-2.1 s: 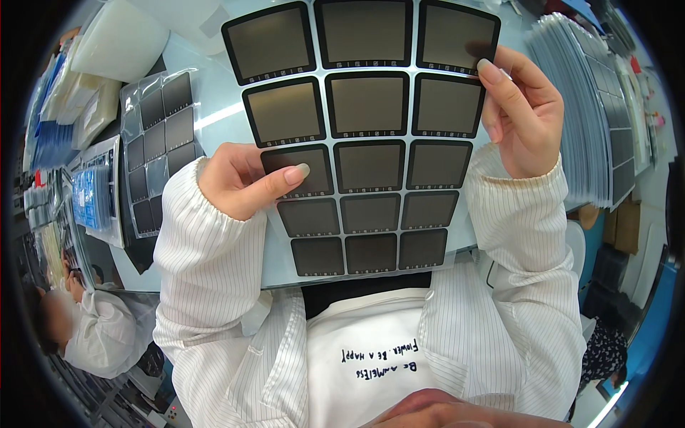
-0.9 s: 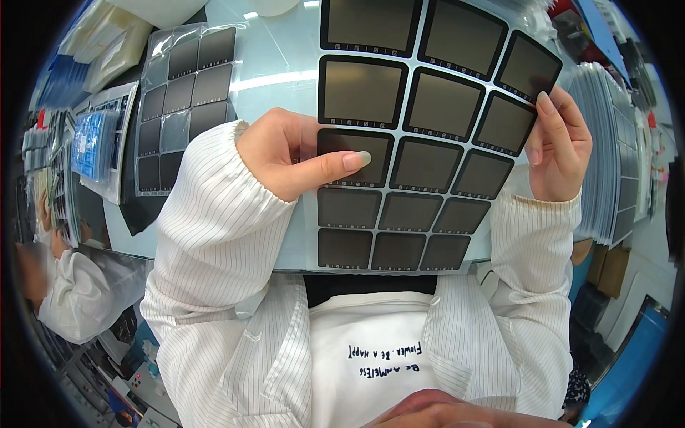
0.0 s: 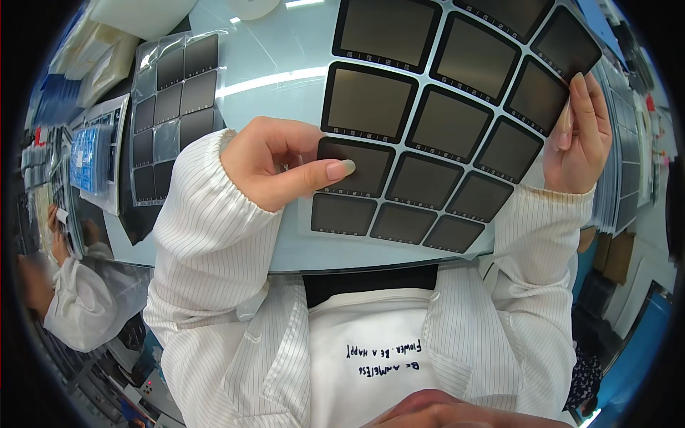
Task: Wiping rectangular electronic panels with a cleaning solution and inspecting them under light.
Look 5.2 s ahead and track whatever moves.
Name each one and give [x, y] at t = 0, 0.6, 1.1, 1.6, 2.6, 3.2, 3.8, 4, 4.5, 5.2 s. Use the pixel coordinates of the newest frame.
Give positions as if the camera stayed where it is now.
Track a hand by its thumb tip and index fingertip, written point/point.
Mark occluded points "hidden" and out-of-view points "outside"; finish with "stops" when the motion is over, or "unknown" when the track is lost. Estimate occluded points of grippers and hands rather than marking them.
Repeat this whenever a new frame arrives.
clear sheet of dark rectangular panels: [449, 123] [445, 125] [449, 117] [486, 85] [483, 87] [486, 84] [506, 75] [506, 73] stops
left hand: [341, 173]/[295, 186] [332, 171]/[312, 181] [317, 157]/[286, 172] [306, 146]/[295, 153] [312, 159]/[313, 163] [321, 159]/[310, 165] [309, 119]/[298, 161] [305, 117]/[296, 159] [301, 117]/[301, 153] [301, 117]/[307, 146]
right hand: [585, 92]/[578, 63] [583, 98]/[576, 65] [585, 81]/[576, 65] [609, 81]/[599, 64] [601, 76]/[591, 59] [607, 103]/[602, 78] [618, 101]/[613, 79] stops

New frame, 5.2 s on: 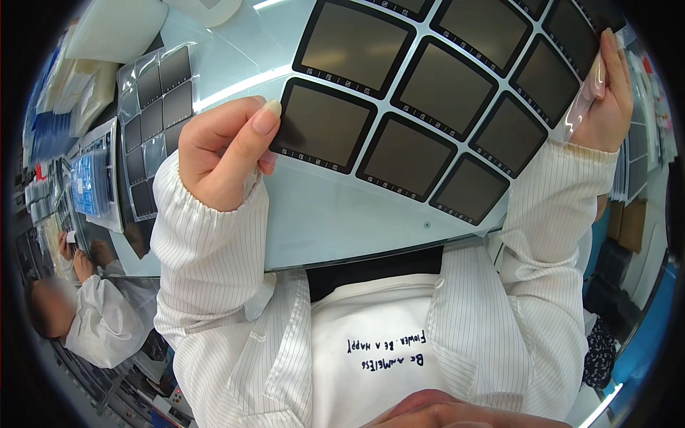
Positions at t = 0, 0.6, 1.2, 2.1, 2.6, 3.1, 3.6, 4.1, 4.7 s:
clear sheet of dark rectangular panels: [481, 32] [478, 35] [473, 36] [455, 42] [431, 51] [433, 56] [434, 58] stops
left hand: [268, 112]/[283, 140] [268, 113]/[283, 142] [268, 114]/[288, 130] [276, 114]/[283, 146] [272, 109]/[283, 144] [287, 127]/[289, 163] [293, 135]/[291, 169] [296, 142]/[293, 171] [298, 142]/[294, 169]
right hand: [615, 60]/[606, 37] [614, 59]/[604, 35] [612, 60]/[604, 34] [606, 51]/[593, 24] [566, 15]/[554, 8] [553, 13]/[543, 6] stops

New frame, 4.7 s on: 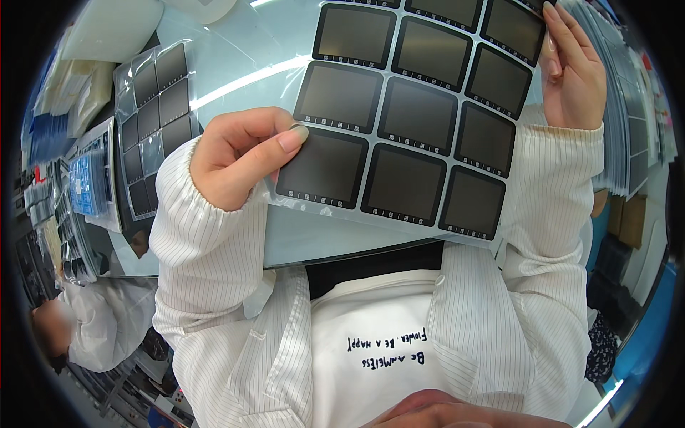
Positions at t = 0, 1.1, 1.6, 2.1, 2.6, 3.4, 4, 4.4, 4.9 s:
left hand: [295, 136]/[292, 164] [297, 137]/[293, 166] [297, 135]/[290, 167] [299, 135]/[287, 169] [302, 136]/[289, 169] [303, 143]/[290, 169] [308, 147]/[295, 172] stops

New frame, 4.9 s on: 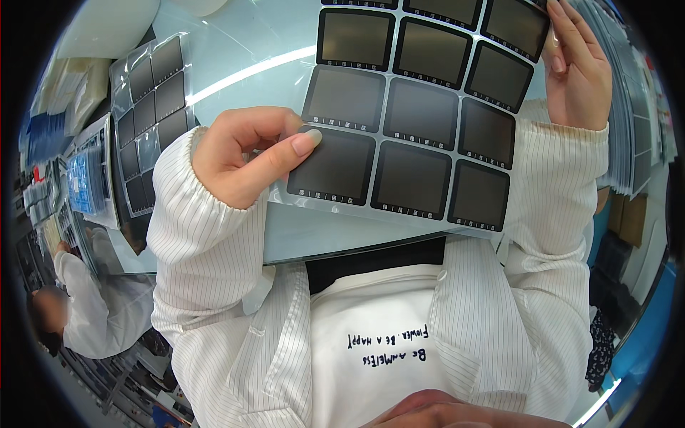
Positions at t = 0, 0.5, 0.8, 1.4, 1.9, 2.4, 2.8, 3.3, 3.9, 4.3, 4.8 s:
clear sheet of dark rectangular panels: [432, 53] [438, 45] [430, 50] [410, 64] [411, 64] [414, 66] [409, 76] [402, 91] [398, 99] stops
left hand: [310, 141]/[297, 164] [307, 136]/[309, 145] [308, 143]/[307, 141] [284, 119]/[289, 146] [279, 120]/[302, 130] [289, 137]/[301, 148] [298, 126]/[304, 147] [283, 100]/[304, 132] [278, 104]/[303, 132] stops
right hand: [559, 2]/outside [566, 3]/outside [566, 3]/outside [533, 0]/outside [535, 0]/outside outside [533, 0]/outside [519, 1]/outside [507, 9]/[495, 14] stops

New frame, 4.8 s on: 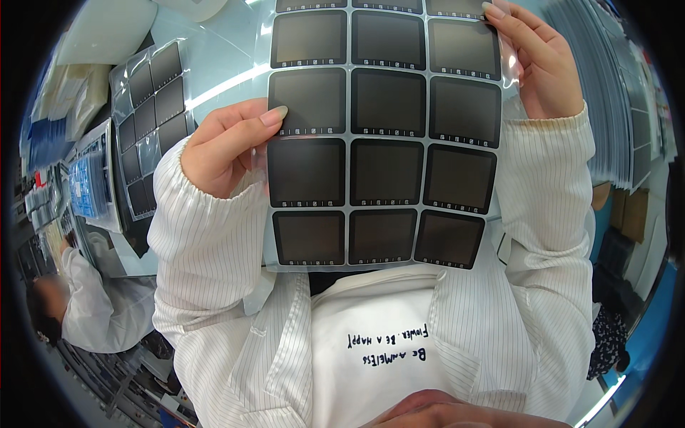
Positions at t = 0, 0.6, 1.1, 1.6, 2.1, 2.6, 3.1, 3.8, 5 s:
clear sheet of dark rectangular panels: [387, 103] [390, 113] stops
left hand: [272, 108]/[295, 131] [285, 129]/[270, 160] [292, 138]/[277, 164] [287, 134]/[276, 160] [287, 135]/[272, 159] [285, 135]/[269, 159] [281, 132]/[266, 160] [283, 132]/[269, 161] [280, 126]/[272, 154]

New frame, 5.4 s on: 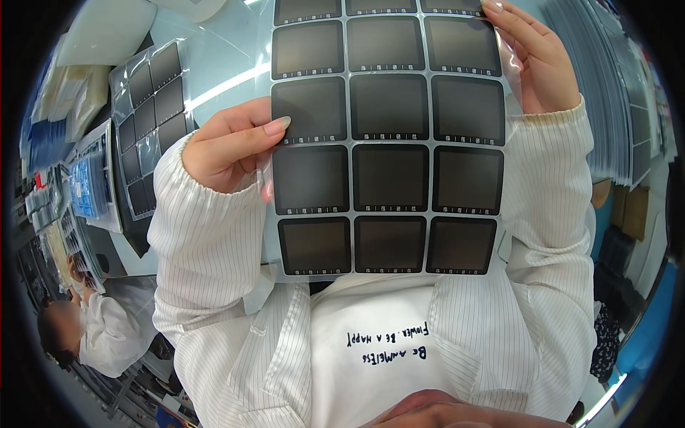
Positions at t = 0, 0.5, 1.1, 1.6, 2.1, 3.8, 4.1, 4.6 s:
clear sheet of dark rectangular panels: [389, 107] [387, 114] [392, 112] [389, 94] [374, 97] [617, 77] [619, 74] [610, 68]
left hand: [274, 121]/[284, 137] [280, 127]/[266, 152] [285, 124]/[279, 149] [274, 105]/[293, 125] [292, 104]/[291, 134] [199, 205]/[180, 160] [192, 195]/[180, 163] [189, 193]/[178, 165]
right hand: [491, 5]/[478, 3] [491, 2]/[480, 1] [513, 1]/outside [506, 1]/[498, 2] outside/[463, 13] [645, 164]/[646, 165] [651, 159]/[651, 161] [659, 169]/[665, 174]

